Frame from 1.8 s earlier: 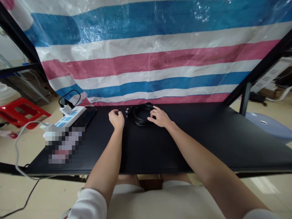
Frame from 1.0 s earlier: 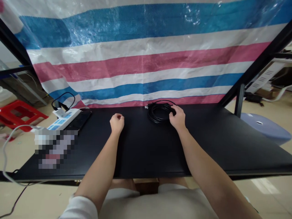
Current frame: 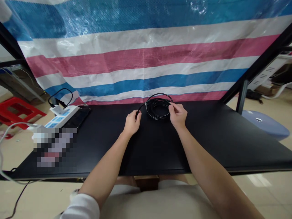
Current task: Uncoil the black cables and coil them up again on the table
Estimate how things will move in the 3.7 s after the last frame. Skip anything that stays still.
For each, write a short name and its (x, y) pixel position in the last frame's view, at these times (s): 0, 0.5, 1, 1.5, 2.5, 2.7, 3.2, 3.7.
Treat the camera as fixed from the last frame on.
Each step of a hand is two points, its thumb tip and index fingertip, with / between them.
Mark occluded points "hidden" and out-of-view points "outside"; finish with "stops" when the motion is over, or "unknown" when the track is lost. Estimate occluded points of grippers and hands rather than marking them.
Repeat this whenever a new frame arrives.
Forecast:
black cable: (157, 105) (149, 105) (142, 108) (148, 106) (150, 103) (152, 103) (155, 103) (153, 104)
left hand: (141, 114)/(141, 112) (118, 107)/(120, 109) (101, 110)/(103, 110) (103, 109)/(104, 111) (115, 108)/(117, 110) (118, 106)/(119, 108) (127, 104)/(126, 111) (133, 105)/(131, 113)
right hand: (172, 104)/(167, 103) (176, 112)/(173, 111) (182, 105)/(184, 104) (191, 101)/(191, 104) (174, 101)/(174, 107) (179, 99)/(174, 106) (154, 115)/(164, 111) (154, 112)/(161, 113)

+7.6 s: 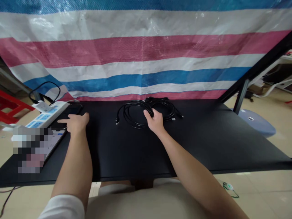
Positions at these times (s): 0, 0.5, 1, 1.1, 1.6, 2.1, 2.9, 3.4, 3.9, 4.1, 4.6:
black cable: (136, 114) (136, 115) (135, 115) (135, 114) (139, 113) (136, 101) (134, 103) (135, 103) (129, 108) (127, 109) (125, 109)
right hand: (143, 109)/(149, 118) (143, 110)/(149, 118) (143, 110)/(149, 118) (143, 109)/(149, 118) (146, 109)/(149, 119) (145, 93)/(144, 104) (141, 98)/(139, 106) (143, 97)/(142, 103) (132, 108)/(135, 105) (131, 109)/(134, 106) (130, 114)/(130, 111)

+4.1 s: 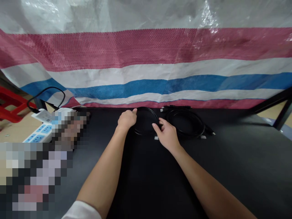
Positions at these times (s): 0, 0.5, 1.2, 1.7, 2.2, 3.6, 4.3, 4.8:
black cable: (186, 122) (186, 122) (186, 122) (186, 122) (186, 122) (188, 117) (186, 118) (164, 109)
left hand: (136, 109)/(133, 117) (131, 113)/(130, 114) (131, 115)/(126, 111) (131, 116)/(126, 110) (131, 116)/(125, 111) (157, 137)/(153, 135) (161, 131)/(163, 133) (99, 128)/(112, 139)
right hand: (152, 124)/(154, 118) (149, 128)/(148, 122) (148, 128)/(150, 119) (165, 119)/(166, 117) (171, 123)/(171, 123) (215, 121)/(211, 120) (246, 126)/(220, 120) (207, 123)/(199, 126)

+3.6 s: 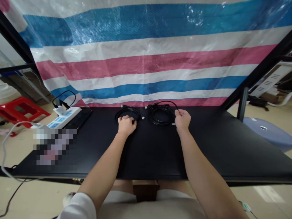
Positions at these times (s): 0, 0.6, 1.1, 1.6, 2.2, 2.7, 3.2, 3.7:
black cable: (163, 111) (156, 111) (142, 106) (145, 106) (144, 102) (143, 103) (141, 101) (141, 95)
left hand: (135, 122)/(135, 122) (135, 114)/(137, 116) (96, 113)/(103, 118) (110, 108)/(115, 118) (117, 95)/(118, 105) (122, 101)/(122, 104) (112, 94)/(112, 106) (90, 100)/(100, 110)
right hand: (176, 110)/(175, 110) (183, 107)/(174, 107) (173, 112)/(170, 116) (167, 116)/(169, 116) (168, 114)/(167, 112) (167, 111)/(170, 108) (177, 109)/(175, 110) (194, 112)/(186, 109)

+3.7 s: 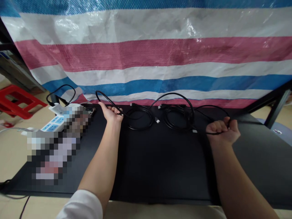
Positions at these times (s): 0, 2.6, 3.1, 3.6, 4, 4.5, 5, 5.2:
black cable: (169, 97) (172, 98) (160, 92) (169, 96) (165, 101) (165, 103) (171, 96) (173, 106)
left hand: (94, 98)/(107, 111) (136, 81)/(136, 91) (73, 72)/(87, 82) (78, 92)/(82, 101) (113, 109)/(114, 110) (86, 93)/(86, 91) (104, 101)/(110, 104) (127, 109)/(130, 112)
right hand: (232, 121)/(228, 119) (200, 113)/(204, 109) (230, 109)/(229, 116) (227, 105)/(230, 109) (200, 120)/(191, 115) (205, 121)/(208, 123) (230, 106)/(234, 110) (220, 118)/(221, 120)

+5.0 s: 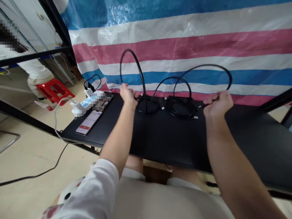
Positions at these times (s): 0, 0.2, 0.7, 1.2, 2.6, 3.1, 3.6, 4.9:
black cable: (170, 80) (173, 90) (173, 89) (175, 87) (189, 92) (194, 91) (175, 99) (174, 106)
left hand: (122, 82)/(126, 85) (137, 92)/(139, 94) (136, 92)/(139, 90) (140, 94)/(141, 96) (149, 98)/(153, 97) (159, 93)/(156, 97) (155, 91)/(155, 99) (168, 101)/(167, 102)
right hand: (222, 92)/(222, 93) (213, 102)/(211, 102) (205, 97)/(200, 102) (192, 99)/(192, 103) unknown

